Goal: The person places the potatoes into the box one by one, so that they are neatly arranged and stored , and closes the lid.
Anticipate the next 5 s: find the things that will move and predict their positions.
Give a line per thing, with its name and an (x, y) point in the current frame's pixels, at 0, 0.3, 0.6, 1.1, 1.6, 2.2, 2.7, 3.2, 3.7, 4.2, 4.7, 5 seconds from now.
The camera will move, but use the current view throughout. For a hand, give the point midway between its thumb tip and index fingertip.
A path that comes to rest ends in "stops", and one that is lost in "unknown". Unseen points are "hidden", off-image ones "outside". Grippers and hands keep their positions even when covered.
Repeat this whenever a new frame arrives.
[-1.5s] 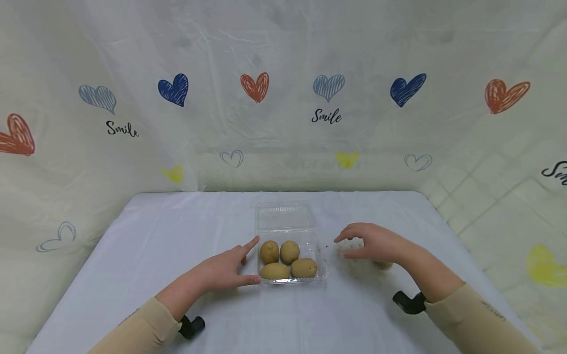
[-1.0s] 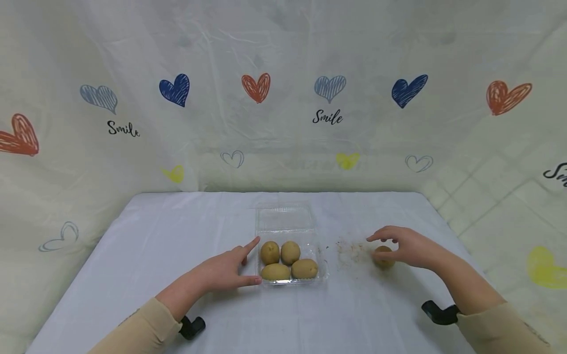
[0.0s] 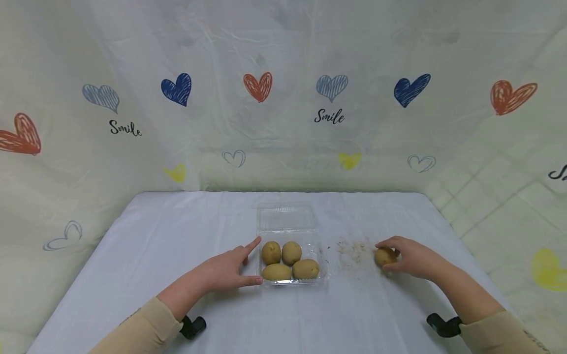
small round potato: (385, 258) (385, 258) (383, 257) (368, 248) (339, 240) (320, 240) (313, 246) (310, 251) stops
right hand: (388, 261) (389, 261) (387, 260) (370, 250) (344, 243) (323, 244) (317, 251) (315, 254) (317, 253) (317, 249) (322, 243) (328, 238)

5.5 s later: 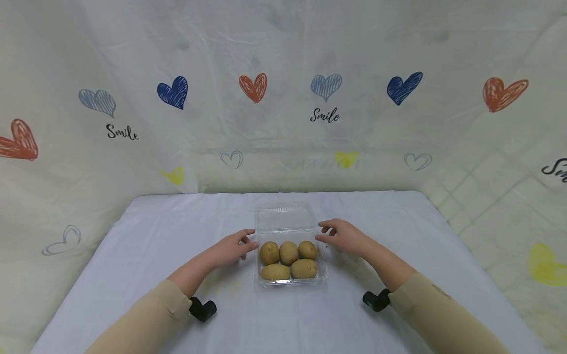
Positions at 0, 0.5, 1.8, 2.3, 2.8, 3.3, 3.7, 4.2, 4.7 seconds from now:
left hand: (265, 239) (266, 234) (263, 234) (262, 246) (263, 253) (265, 264) stops
right hand: (325, 232) (321, 232) (329, 229) (332, 239) (334, 249) (332, 258) stops

